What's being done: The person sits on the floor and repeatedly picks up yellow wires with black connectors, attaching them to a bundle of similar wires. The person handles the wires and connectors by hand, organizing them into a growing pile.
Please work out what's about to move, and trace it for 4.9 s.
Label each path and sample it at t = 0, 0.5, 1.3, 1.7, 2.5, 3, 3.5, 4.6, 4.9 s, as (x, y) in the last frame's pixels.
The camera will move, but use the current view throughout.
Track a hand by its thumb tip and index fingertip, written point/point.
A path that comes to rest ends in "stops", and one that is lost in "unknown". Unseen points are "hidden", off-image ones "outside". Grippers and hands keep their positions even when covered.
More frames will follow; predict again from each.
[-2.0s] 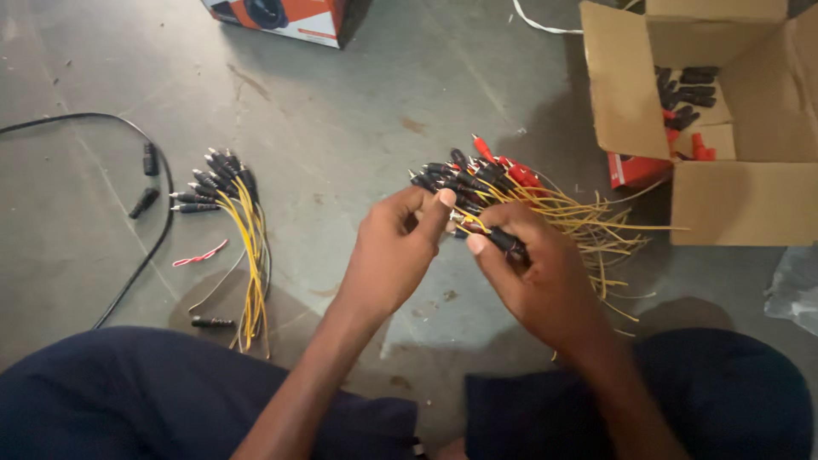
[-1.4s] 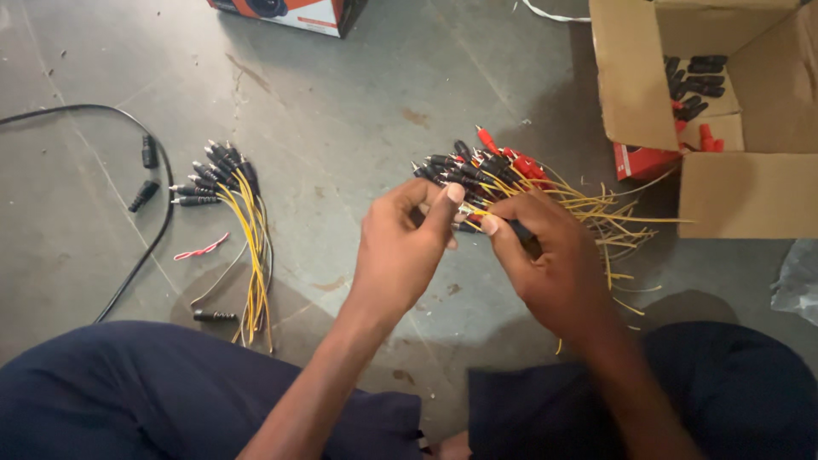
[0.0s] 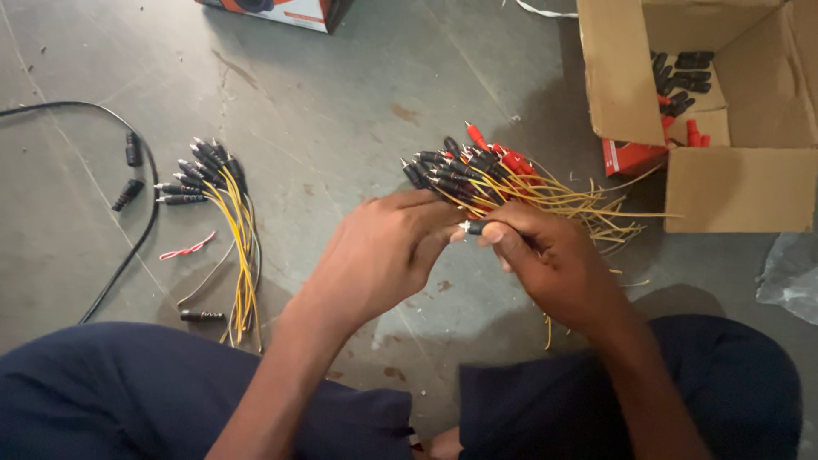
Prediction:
yellow wire with black connector: (483, 229) (485, 232) (473, 236) (479, 237) (573, 192) hidden hidden hidden hidden
yellow wire with black connector: hidden hidden hidden hidden hidden hidden hidden (339, 131) (464, 218)
left hand: (453, 230)/(468, 213) (447, 238)/(463, 224) (437, 239)/(456, 220) (445, 241)/(458, 228) (376, 227)/(370, 214) (384, 236)/(365, 225) (234, 202)/(217, 211) (344, 172)/(337, 176) (469, 252)/(468, 232)
right hand: (491, 234)/(484, 241) (491, 239)/(496, 245) (480, 242)/(477, 252) (488, 214)/(490, 266) (553, 193)/(579, 175) (468, 230)/(495, 163) (461, 230)/(489, 168) (455, 209)/(442, 192) (472, 208)/(447, 211)

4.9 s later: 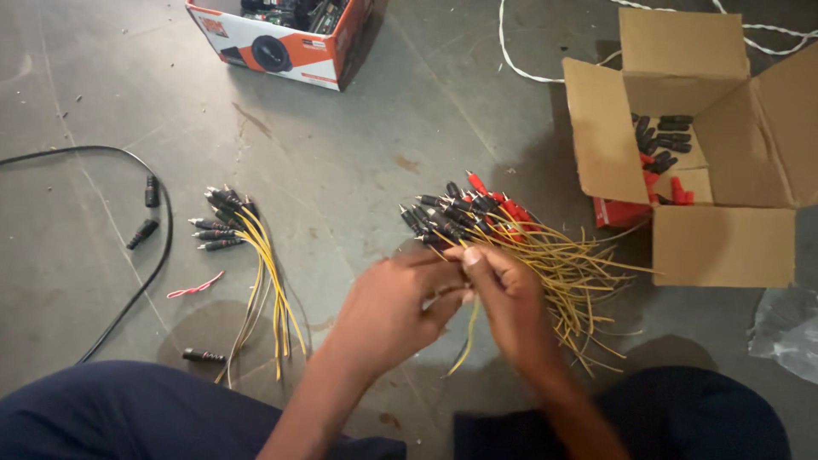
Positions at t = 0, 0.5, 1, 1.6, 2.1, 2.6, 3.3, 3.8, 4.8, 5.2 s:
yellow wire with black connector: (463, 262) (460, 249) (467, 254) (459, 255) (483, 262) (469, 259) (485, 266) (470, 265) (476, 265) (474, 258)
left hand: (468, 296)/(466, 276) (432, 259)/(438, 233) (442, 255)/(434, 256) (435, 234)/(424, 273) (465, 257)/(446, 258) (451, 247)/(443, 263) (467, 263)/(457, 258) (451, 251)/(447, 271) (443, 239)/(434, 283) (442, 234)/(446, 239)
right hand: (470, 252)/(446, 253) (488, 250)/(468, 270) (492, 246)/(485, 275) (480, 262)/(477, 256) (507, 244)/(506, 289) (484, 254)/(481, 281) (506, 251)/(509, 293) (488, 257)/(486, 287) (472, 280)/(477, 251) (483, 267)/(471, 253)

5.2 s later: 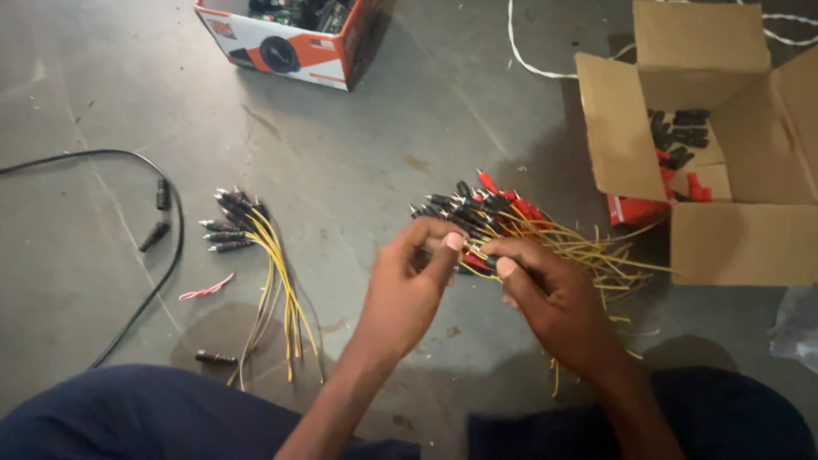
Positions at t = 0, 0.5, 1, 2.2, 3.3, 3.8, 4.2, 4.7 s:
yellow wire with black connector: (492, 261) (500, 260) (505, 255) (495, 265) (484, 303) (489, 277) (490, 266) (457, 248)
left hand: (460, 237)/(464, 242) (468, 240)/(477, 246) (456, 231)/(464, 231) (474, 249)/(487, 243) (445, 315)/(459, 303) (461, 278)/(478, 257) (468, 254)/(482, 248) (462, 256)/(479, 245)
right hand: (501, 270)/(489, 256) (494, 265)/(488, 266) (506, 272)/(493, 246) (513, 251)/(495, 290) (486, 307)/(503, 316) (497, 268)/(489, 302) (488, 281)/(485, 260) (483, 290)/(495, 268)

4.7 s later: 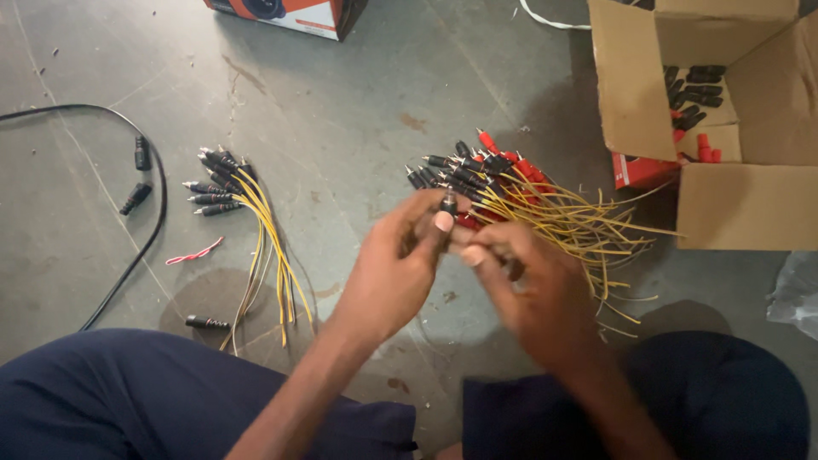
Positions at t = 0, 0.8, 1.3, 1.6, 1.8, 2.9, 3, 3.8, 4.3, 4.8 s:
yellow wire with black connector: (447, 210) (464, 263) (474, 264) (463, 266) (464, 266) (481, 254) (487, 259) (477, 265) (486, 260) (480, 254)
left hand: (453, 217)/(471, 207) (451, 276)/(465, 258) (447, 286)/(473, 255) (450, 282)/(468, 260) (454, 283)/(459, 265) (464, 272)/(468, 260) (471, 269)/(472, 262) (474, 259)/(460, 277) (475, 250)/(477, 269) (473, 237)/(488, 254)
right hand: (473, 254)/(486, 232) (482, 273)/(484, 259) (482, 260)/(475, 280) (480, 270)/(484, 265) (477, 263)/(487, 280) (494, 244)/(500, 280) (505, 240)/(526, 279) (488, 254)/(490, 267) (527, 225)/(519, 277) (495, 253)/(489, 243)

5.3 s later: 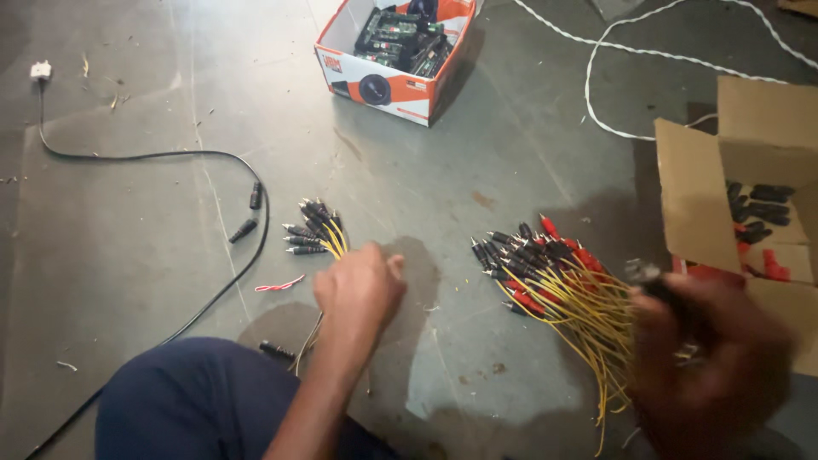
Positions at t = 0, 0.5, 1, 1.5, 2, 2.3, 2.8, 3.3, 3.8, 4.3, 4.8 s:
yellow wire with black connector: (304, 240) (304, 240) (390, 258) (496, 279) (514, 272) (523, 279) (542, 294) (536, 287) (547, 286) (561, 295) (562, 312)
left hand: (398, 257)/(375, 267) (337, 263)/(325, 264) (347, 259)/(318, 258) (500, 310)/(486, 296) (478, 282)/(464, 267) (502, 281)/(498, 273) (524, 294)/(525, 285) (516, 265)/(505, 304) (513, 256)/(500, 293) (508, 257)/(504, 271) (515, 261)/(527, 269)
right hand: (633, 290)/(661, 281) (542, 289)/(547, 258) (533, 292)/(535, 281) (520, 279)/(498, 267) (543, 273)/(527, 276) (553, 274)/(538, 282) (558, 282)/(546, 316) (537, 297)/(547, 276) (540, 299)/(551, 278) (551, 293)/(545, 283) (538, 297)/(534, 294)

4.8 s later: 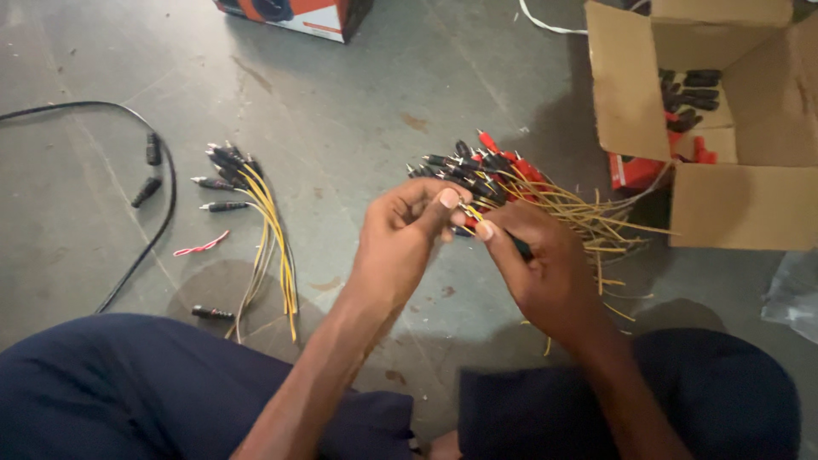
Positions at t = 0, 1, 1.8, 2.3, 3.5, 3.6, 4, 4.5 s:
yellow wire with black connector: (513, 241) (507, 226) (494, 228) (498, 231) (501, 240) (496, 237) (478, 226) (479, 242)
left hand: (456, 193)/(471, 199) (434, 184)/(442, 178) (477, 220)/(488, 211) (480, 222)/(494, 210) (482, 226)/(493, 216) (476, 222)/(487, 213) (465, 211)/(470, 207) (458, 238)/(454, 239)
right hand: (484, 230)/(480, 227) (504, 245)/(506, 212) (513, 223)/(504, 252) (515, 225)/(499, 256) (513, 211)/(512, 267) (518, 224)/(489, 248) (490, 234)/(470, 252) (497, 235)/(484, 268)

